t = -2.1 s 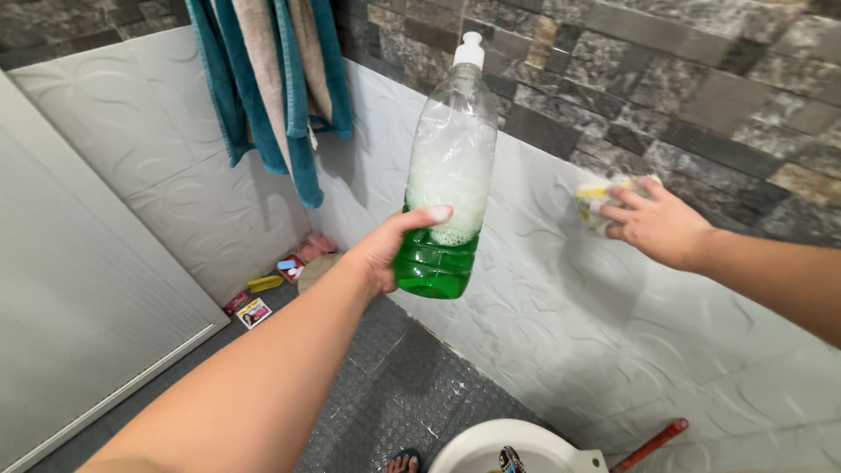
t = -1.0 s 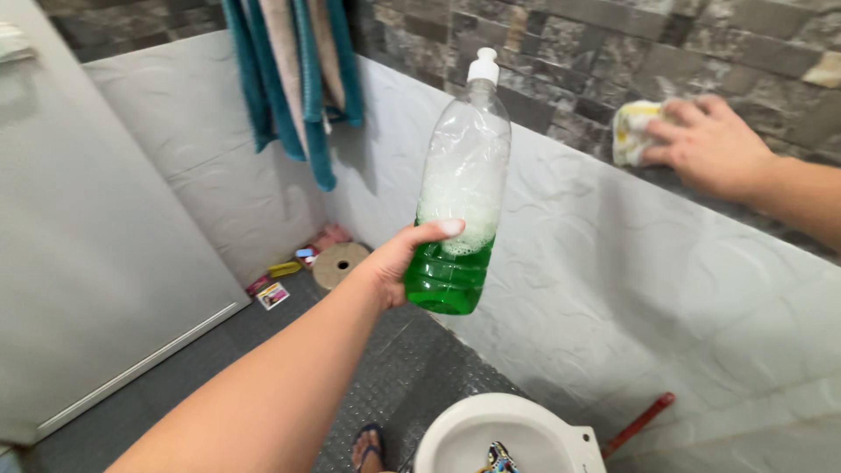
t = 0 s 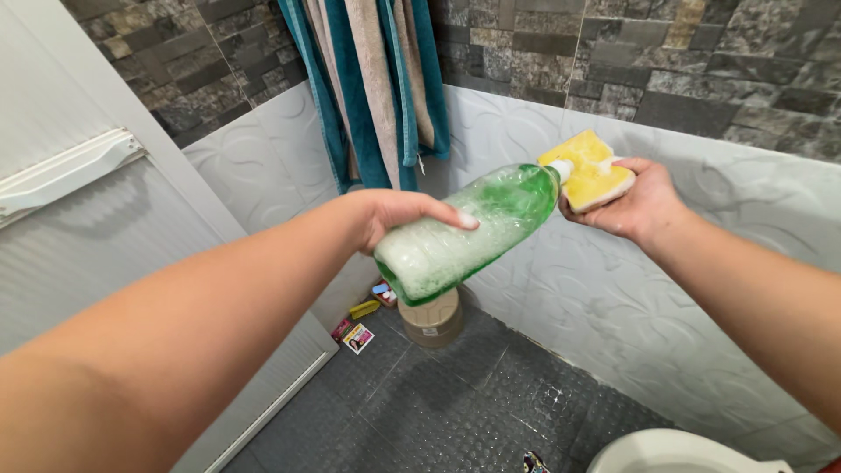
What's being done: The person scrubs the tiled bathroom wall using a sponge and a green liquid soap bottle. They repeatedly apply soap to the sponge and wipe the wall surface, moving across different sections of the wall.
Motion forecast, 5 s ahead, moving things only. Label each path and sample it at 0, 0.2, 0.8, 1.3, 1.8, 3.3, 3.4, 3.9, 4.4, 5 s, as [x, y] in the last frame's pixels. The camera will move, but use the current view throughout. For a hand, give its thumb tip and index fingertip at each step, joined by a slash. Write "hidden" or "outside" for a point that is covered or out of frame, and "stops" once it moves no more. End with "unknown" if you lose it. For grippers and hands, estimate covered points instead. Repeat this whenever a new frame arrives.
clear bottle of green liquid soap: [470, 231] [469, 220] [494, 142] [491, 121] [488, 125] [489, 130] [489, 131] [484, 134] stops
yellow soapy sponge: [587, 172] [587, 163] [554, 57] [573, 149] [533, 116] [530, 143] [520, 120] [531, 163] [541, 184] [572, 206]
left hand: [469, 226]/[470, 240] [466, 214]/[475, 232] [488, 147]/[504, 172] [488, 128]/[502, 148] [486, 131]/[500, 149] [486, 143]/[498, 158] [486, 143]/[498, 158] [483, 147]/[494, 160] stops
right hand: [616, 160]/[574, 157] [615, 154]/[576, 149] [567, 66]/[555, 49] [608, 154]/[597, 163] [565, 126]/[553, 132] [559, 148]/[543, 160] [541, 130]/[524, 140] [557, 169]/[545, 178] [564, 191]/[558, 199] [597, 209]/[592, 217]

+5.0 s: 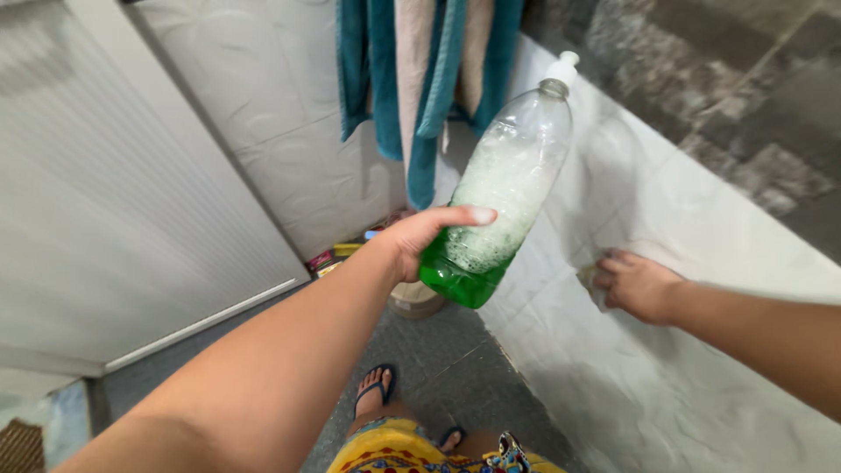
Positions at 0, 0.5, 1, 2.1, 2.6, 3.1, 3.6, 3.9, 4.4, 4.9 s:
clear bottle of green liquid soap: [502, 192] [526, 175] [533, 164] [547, 147] [549, 144] [556, 143] [547, 131] [548, 135] [591, 112] [681, 89]
yellow soapy sponge: [595, 282] [640, 153] [645, 100] [701, 103] [725, 96] [686, 207] [675, 93] [643, 151] outside outside
left hand: [487, 214]/[506, 225] [508, 193]/[528, 213] [513, 184]/[533, 206] [522, 167]/[542, 191] [522, 163]/[542, 191] [531, 162]/[554, 190] [519, 153]/[545, 183] [521, 156]/[548, 180] [564, 136]/[589, 164] [643, 118]/[667, 155]
right hand: [624, 302]/[614, 306] [679, 198]/[644, 185] [671, 146]/[641, 143] [716, 163]/[698, 134] [764, 161]/[729, 127] [729, 258]/[682, 232] [702, 161]/[675, 132] [667, 196]/[636, 179] [767, 61]/[735, 31] outside

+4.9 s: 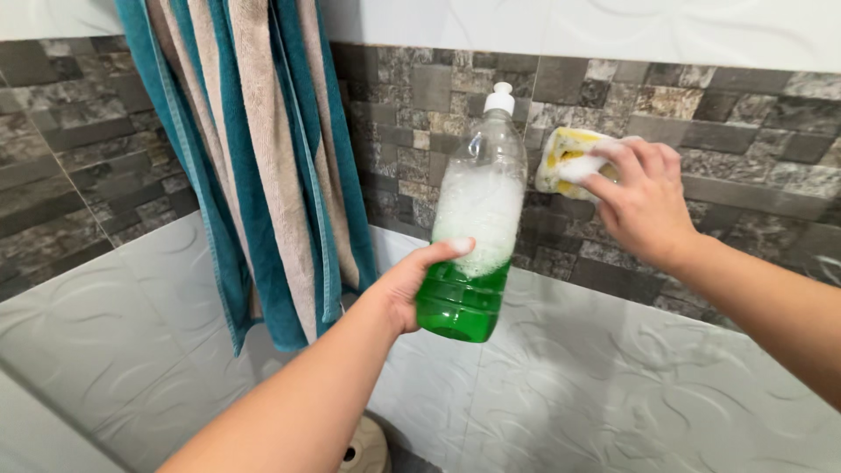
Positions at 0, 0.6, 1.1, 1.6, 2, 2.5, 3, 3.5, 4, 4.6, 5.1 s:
clear bottle of green liquid soap: [477, 223] [456, 220] [508, 226] [487, 231] [463, 237] [492, 240] [504, 241] [494, 245] [493, 257] [545, 266] [564, 267]
yellow soapy sponge: [578, 163] [523, 130] [655, 143] [605, 118] [564, 179] [708, 144] [600, 222] [737, 137] [608, 252] [651, 267] [713, 294]
left hand: [468, 242]/[489, 256] [452, 236]/[477, 247] [499, 248]/[523, 262] [477, 253]/[502, 262] [454, 258]/[478, 269] [480, 261]/[504, 274] [489, 263]/[513, 276] [480, 267]/[506, 281] [477, 279]/[502, 293] [533, 288]/[553, 302] [554, 289]/[573, 304]
right hand: [601, 201]/[578, 180] [546, 163]/[518, 146] [678, 184]/[661, 161] [617, 167]/[606, 138] [587, 223]/[568, 193] [710, 195]/[714, 166] [618, 263]/[599, 232] [728, 197]/[743, 157] [631, 290]/[612, 263] [679, 305]/[661, 279] [736, 336]/[726, 306]

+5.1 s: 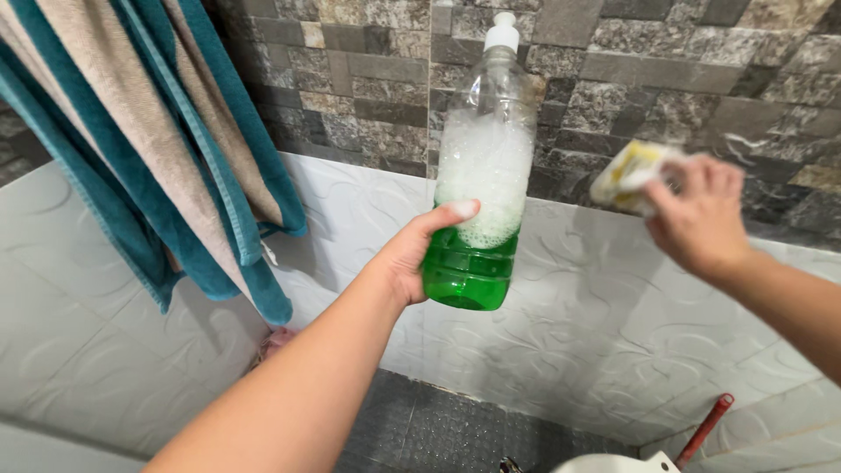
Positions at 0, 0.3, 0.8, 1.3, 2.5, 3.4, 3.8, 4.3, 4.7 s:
clear bottle of green liquid soap: [482, 176] [496, 174] [540, 169] [574, 167] [475, 145] [614, 126] [641, 202] [606, 202] [590, 199]
yellow soapy sponge: [636, 179] [596, 173] [708, 97] [732, 137] [559, 96] [532, 95] [540, 111] [448, 156] [463, 186]
left hand: [472, 203]/[497, 214] [484, 203]/[508, 213] [527, 195]/[548, 208] [561, 196]/[580, 212] [465, 176]/[493, 185] [565, 116]/[584, 130] [560, 81]/[556, 110] [456, 138]/[460, 152] [475, 176]/[463, 178]
right hand: [655, 216]/[646, 190] [623, 208]/[602, 184] [718, 149]/[720, 119] [736, 189]/[739, 150] [573, 143]/[557, 108] [602, 136]/[582, 141] [633, 202]/[612, 209] [598, 199]/[580, 207] [587, 195]/[574, 202]

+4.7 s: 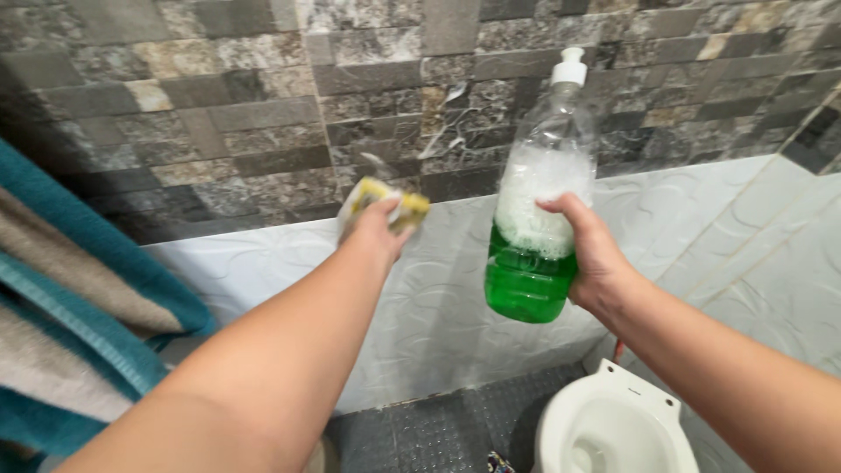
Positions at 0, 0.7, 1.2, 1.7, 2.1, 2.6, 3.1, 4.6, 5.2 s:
clear bottle of green liquid soap: [544, 200] [466, 214] [459, 193] [464, 189] [492, 193] [554, 180] [564, 172] [586, 169] [602, 172]
yellow soapy sponge: [384, 213] [396, 175] [390, 267] [379, 240] [344, 223] [413, 211] [350, 202] [400, 253] [464, 238]
left hand: [393, 198]/[377, 202] [413, 157]/[419, 168] [387, 243]/[435, 247] [376, 218]/[406, 232] [347, 206]/[341, 219] [420, 198]/[415, 205] [351, 187]/[360, 191] [403, 245]/[398, 248] [461, 233]/[455, 237]
right hand: [546, 200]/[523, 205] [499, 151]/[463, 163] [487, 136]/[462, 138] [453, 235]/[428, 238] [482, 236]/[461, 235] [542, 224]/[519, 224] [550, 212]/[525, 213] [577, 212]/[547, 212] [597, 214]/[568, 214]

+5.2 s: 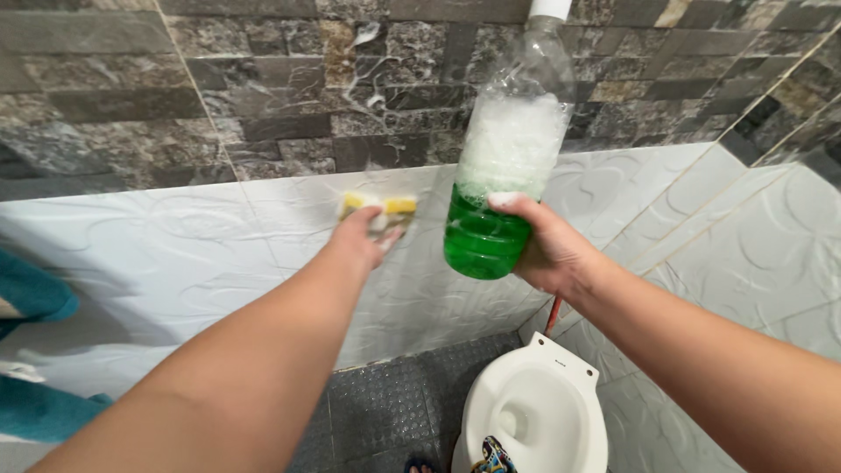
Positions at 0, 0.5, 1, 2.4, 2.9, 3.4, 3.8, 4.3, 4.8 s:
clear bottle of green liquid soap: [510, 148] [401, 149] [397, 168] [592, 163] [583, 155] [625, 160] [625, 161] [604, 158] [544, 159]
yellow soapy sponge: [378, 214] [199, 254] [245, 245] [404, 250] [446, 215] [441, 233] [485, 221] [410, 233] [411, 176]
left hand: [376, 209]/[370, 212] [201, 245]/[196, 245] [251, 244]/[243, 235] [404, 249]/[402, 247] [444, 213]/[444, 212] [440, 231]/[440, 230] [486, 223]/[483, 223] [409, 229]/[408, 231] [412, 169]/[414, 172]
right hand: [499, 199]/[475, 195] [388, 203]/[380, 194] [374, 220]/[367, 211] [582, 203]/[556, 200] [570, 194]/[545, 192] [612, 198]/[583, 198] [615, 195]/[584, 195] [591, 194]/[563, 190] [530, 204]/[504, 197]

